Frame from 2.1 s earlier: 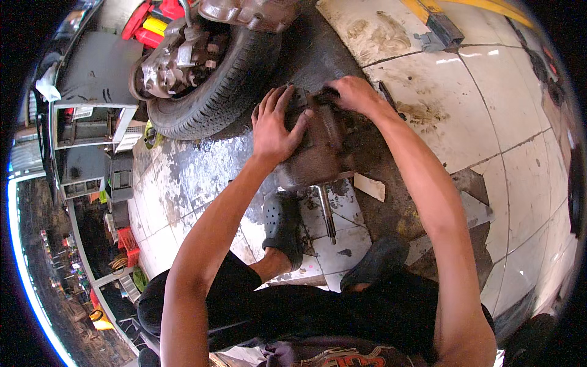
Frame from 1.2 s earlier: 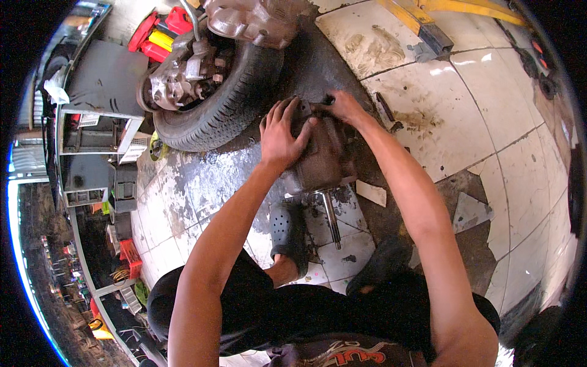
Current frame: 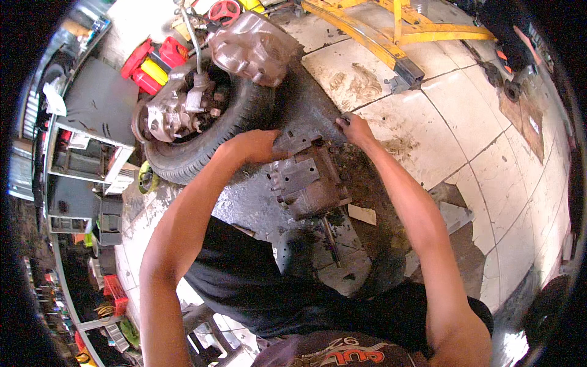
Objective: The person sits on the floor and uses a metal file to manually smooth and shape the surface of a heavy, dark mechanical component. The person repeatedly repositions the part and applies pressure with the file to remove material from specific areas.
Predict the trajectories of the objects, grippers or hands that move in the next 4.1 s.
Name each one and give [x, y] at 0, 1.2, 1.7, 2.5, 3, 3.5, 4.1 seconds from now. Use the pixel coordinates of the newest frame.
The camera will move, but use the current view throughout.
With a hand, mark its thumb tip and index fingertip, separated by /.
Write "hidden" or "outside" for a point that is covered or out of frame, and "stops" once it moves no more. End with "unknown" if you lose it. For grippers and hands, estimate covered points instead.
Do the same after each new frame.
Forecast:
small flat abrasive file: [343, 121] [323, 140] [317, 138] [319, 139] stops
left hand: [290, 157]/[279, 137] [278, 167]/[270, 147] [290, 158]/[280, 140] [299, 175]/[292, 137] [301, 175]/[295, 136] stops
right hand: [335, 119]/[341, 119] [335, 142]/[321, 136] [330, 141]/[318, 138] [329, 140]/[316, 135] [329, 140]/[318, 134] stops

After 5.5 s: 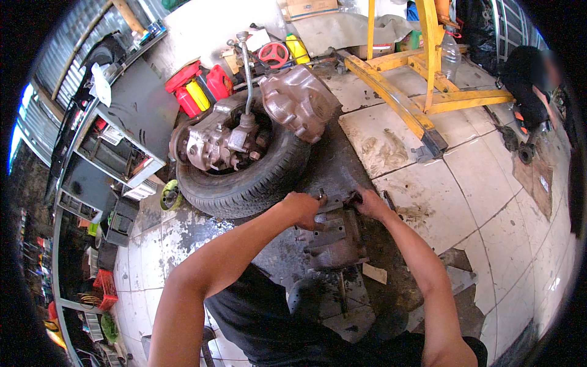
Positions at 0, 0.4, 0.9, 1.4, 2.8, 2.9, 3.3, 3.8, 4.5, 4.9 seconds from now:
small flat abrasive file: [354, 197] [348, 201] [351, 200] [345, 201] [357, 218] [359, 218] [357, 220] [358, 214] [357, 216] [351, 212]
left hand: [323, 231]/[323, 196] [326, 231]/[326, 198] [323, 230]/[324, 198] [324, 229]/[322, 197] [325, 212]/[320, 195] [325, 215]/[321, 197] [324, 199]/[318, 192] [365, 178]/[348, 178] [345, 193]/[338, 183] [347, 193]/[340, 183]
right hand: [357, 202]/[353, 192] [358, 204]/[355, 200] [356, 202]/[353, 196] [356, 199]/[357, 200] [357, 226]/[363, 214] [356, 222]/[362, 208] [356, 227]/[361, 213] [354, 218]/[366, 216] [353, 216]/[363, 210] [344, 218]/[354, 208]

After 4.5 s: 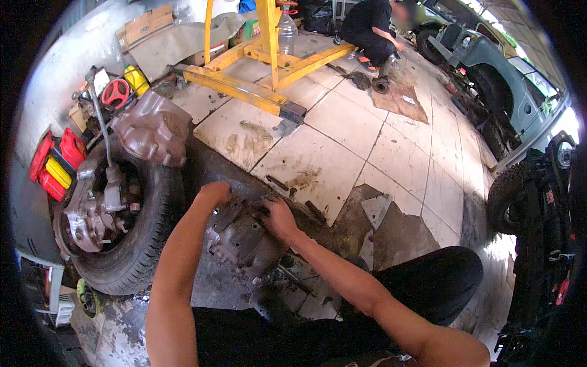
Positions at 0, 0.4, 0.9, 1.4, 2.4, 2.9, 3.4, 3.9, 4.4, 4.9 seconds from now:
small flat abrasive file: [260, 210] [253, 209] [252, 209] [256, 211] [265, 225] [263, 221] [253, 214] [255, 209] [262, 220] [271, 229]
left hand: [236, 197]/[224, 193] [237, 196]/[226, 192] [227, 202]/[222, 194] [233, 198]/[232, 192] [224, 199]/[222, 194] [230, 199]/[224, 193] [229, 201]/[226, 194] [226, 202]/[222, 196] stops
right hand: [256, 213]/[261, 202] [252, 218]/[253, 205] [253, 215]/[256, 205] [258, 223]/[259, 207] [260, 231]/[269, 228] [258, 228]/[263, 221] [251, 224]/[257, 210] [252, 215]/[255, 209] [264, 221]/[266, 224] [272, 236]/[272, 226]

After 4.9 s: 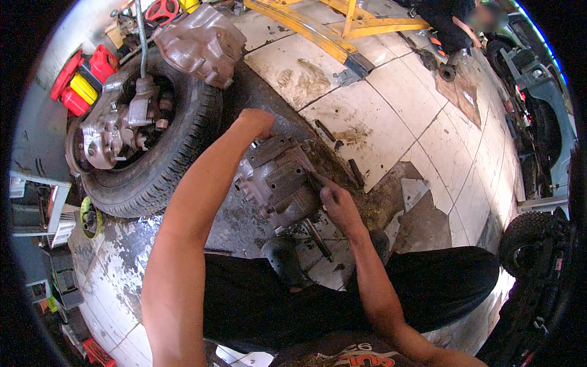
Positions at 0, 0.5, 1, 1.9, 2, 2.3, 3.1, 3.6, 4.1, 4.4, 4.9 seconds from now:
small flat abrasive file: [314, 178] [313, 179] [309, 163] [301, 151] [303, 154] [306, 158] [315, 169] [318, 194] [312, 189] [306, 198] [310, 185]
left hand: [263, 134]/[261, 127] [265, 135]/[261, 127] [269, 116]/[269, 113] [280, 126]/[263, 119] [280, 126]/[263, 119] [282, 129]/[264, 120] [268, 125]/[259, 118] [276, 121]/[267, 112] [282, 119]/[271, 112] [275, 122]/[267, 115] [274, 124]/[270, 118]
right hand: [314, 186]/[315, 174] [301, 188]/[306, 166] [308, 171]/[308, 160] [305, 166]/[302, 165] [305, 168]/[302, 166] [307, 172]/[304, 164] [320, 175]/[310, 169] [303, 204]/[327, 181] [286, 202]/[324, 176] [284, 214]/[320, 181] [290, 199]/[325, 174]

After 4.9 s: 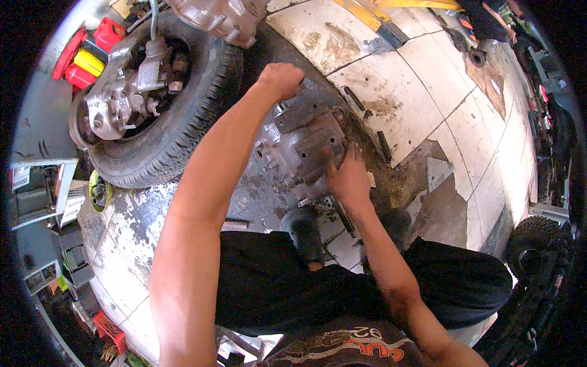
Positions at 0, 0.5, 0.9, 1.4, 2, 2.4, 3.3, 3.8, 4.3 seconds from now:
dark metal gearbox housing with shaft: [307, 149] [305, 147] [300, 145] [297, 150] [301, 144] [295, 144] [298, 149] [308, 147] [309, 152]
small flat abrasive file: [336, 156] [332, 169] [336, 156] [330, 168] [336, 162] [332, 157] [336, 166] [328, 165] [303, 28]
left hand: [297, 89]/[292, 82] [305, 86]/[297, 85] [319, 92]/[302, 83] [315, 98]/[300, 89] [331, 90]/[306, 88] [335, 89]/[308, 88] [338, 92]/[314, 87] [351, 84]/[325, 80] [295, 29]/[294, 42]
right hand: [314, 169]/[352, 144] [312, 179]/[349, 152] [310, 182]/[346, 152] [298, 199]/[342, 161] [317, 171]/[351, 148] [319, 169]/[341, 146] [298, 195]/[341, 157] [312, 182]/[321, 165] [317, 4]/[309, 16]

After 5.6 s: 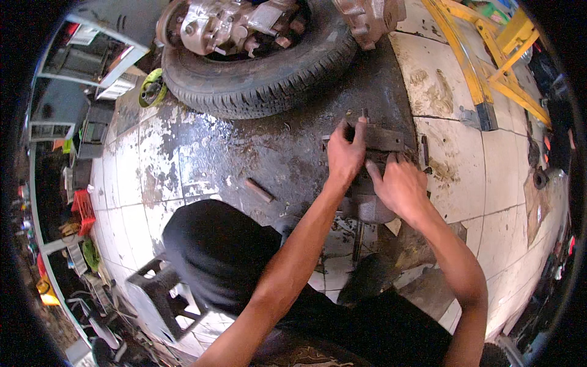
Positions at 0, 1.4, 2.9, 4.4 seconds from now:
left hand: [363, 120]/[356, 128] [368, 191]/[374, 157] unknown
right hand: [371, 164]/[392, 164] [396, 178]/[401, 174] [392, 170]/[395, 175] [398, 170]/[393, 176]

